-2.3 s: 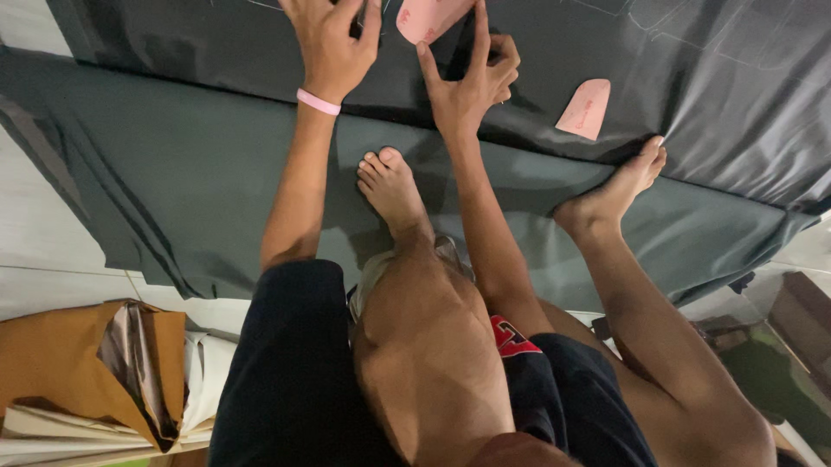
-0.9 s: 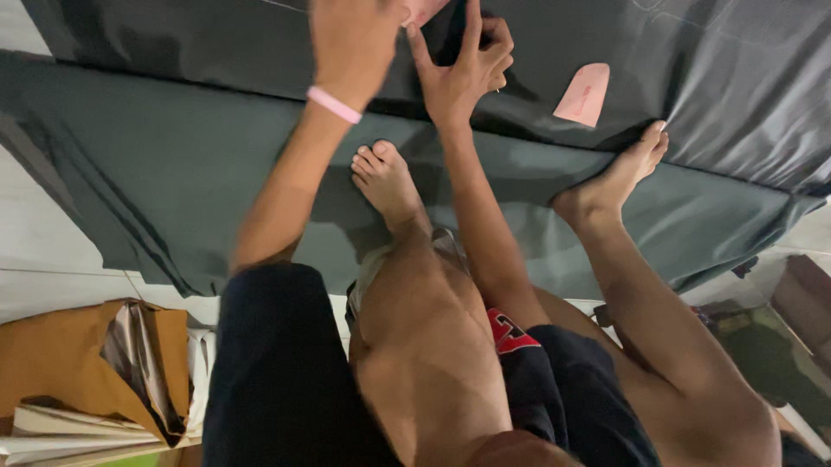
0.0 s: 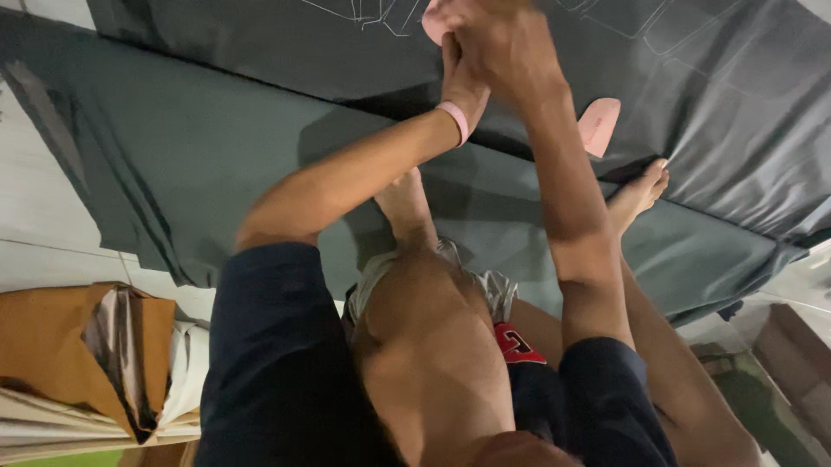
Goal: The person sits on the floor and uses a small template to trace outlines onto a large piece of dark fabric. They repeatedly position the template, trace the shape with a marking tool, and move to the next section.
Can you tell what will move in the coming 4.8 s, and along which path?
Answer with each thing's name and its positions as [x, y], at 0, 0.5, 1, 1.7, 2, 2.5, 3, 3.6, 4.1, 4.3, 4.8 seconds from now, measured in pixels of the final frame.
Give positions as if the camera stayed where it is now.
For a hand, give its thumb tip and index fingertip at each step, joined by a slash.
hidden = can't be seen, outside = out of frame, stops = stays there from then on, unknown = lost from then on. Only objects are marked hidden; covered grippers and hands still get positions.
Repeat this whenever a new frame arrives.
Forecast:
pink paper template with notched edge: [436, 21] [442, 18] [470, 28] [495, 50] [506, 59] [517, 49] [520, 49] [518, 45] [510, 39] stops
thin marking pen: hidden hidden hidden hidden hidden [564, 135] [559, 135] [555, 132] [517, 83] [501, 63] hidden
left hand: [466, 65]/[483, 36] [473, 34]/[486, 7] [451, 20]/[446, 14] unknown
right hand: [458, 33]/[457, 28] [564, 30]/[553, 23] [472, 83]/[464, 77] [568, 98]/[560, 81] [527, 108]/[561, 91] [499, 77]/[556, 54] [491, 72]/[559, 52] [486, 68]/[555, 55] [573, 66]/[575, 46] [519, 75]/[514, 60] [607, 56]/[603, 33]

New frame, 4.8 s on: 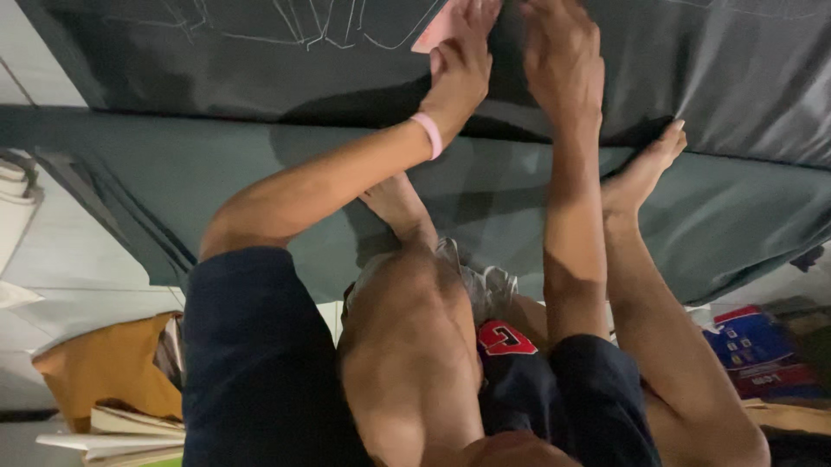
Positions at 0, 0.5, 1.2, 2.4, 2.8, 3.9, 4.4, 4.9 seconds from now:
pink paper template with notched edge: [448, 25] [468, 34] outside [507, 30] [498, 30] [487, 28] [489, 23] [492, 17]
left hand: [448, 45]/[466, 23] [475, 6]/[460, 10] outside [461, 34]/[481, 6] [493, 49]/[525, 21] [515, 51]/[518, 26] unknown
right hand: [537, 21]/outside [459, 104]/[444, 81] [562, 89]/[561, 84] [494, 62]/[549, 28] [596, 51]/[600, 28] [629, 39]/[627, 22] [515, 99]/[507, 87] [632, 85]/[627, 80]

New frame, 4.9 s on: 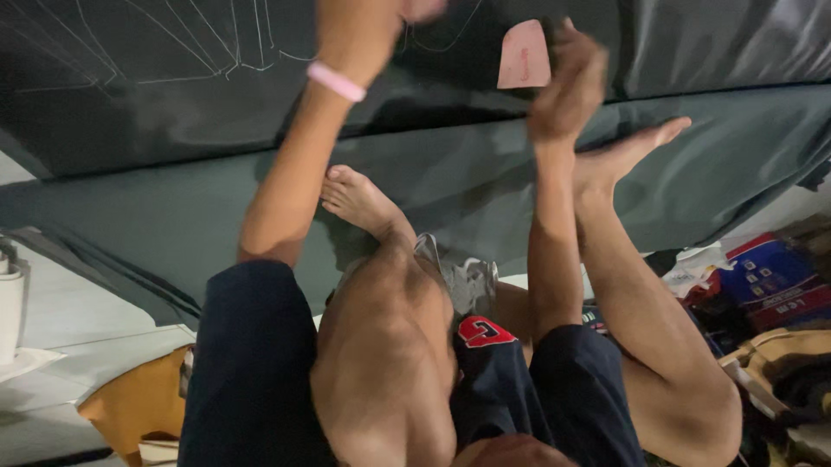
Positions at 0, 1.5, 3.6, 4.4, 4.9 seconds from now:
pink paper template with notched edge: [423, 9] [485, 16] hidden [577, 3] [549, 35]
right hand: [578, 48]/[571, 44] [481, 34]/[531, 2] [580, 57]/[566, 46] [606, 113]/[644, 80] [519, 77]/[579, 22]

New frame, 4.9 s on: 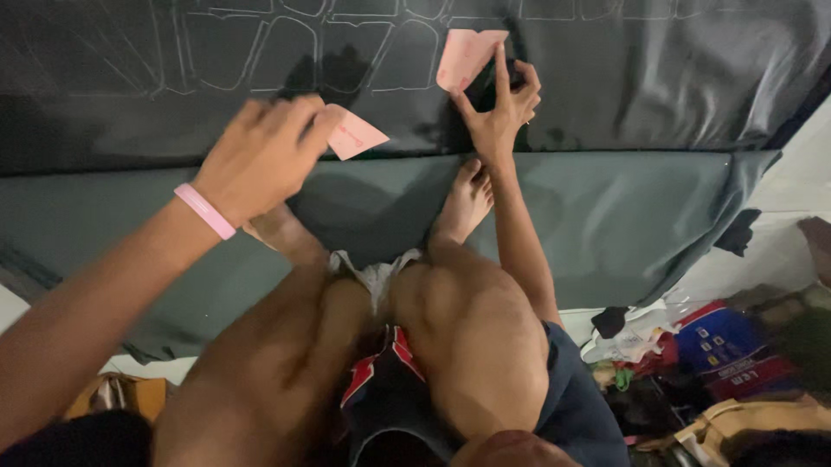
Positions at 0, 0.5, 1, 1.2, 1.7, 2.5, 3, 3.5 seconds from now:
pink paper template with notched edge: [466, 56] [459, 52] [455, 44] [445, 44] [448, 40] [468, 30] [463, 39] hidden
thin marking pen: hidden [519, 121] [522, 115] [497, 104] [420, 72] hidden hidden hidden
left hand: [310, 142]/[328, 118] [409, 106]/[429, 78] [418, 65]/[433, 32] [435, 71]/[445, 38] [440, 84]/[465, 64] [445, 54]/[440, 51] [435, 58]/[434, 52] [316, 64]/[281, 37]
right hand: [450, 96]/[499, 53] [436, 91]/[486, 45] [444, 87]/[489, 44] [507, 49]/[522, 28] [438, 71]/[437, 66] [502, 78]/[489, 54] [469, 95]/[456, 84] [550, 109]/[541, 100]

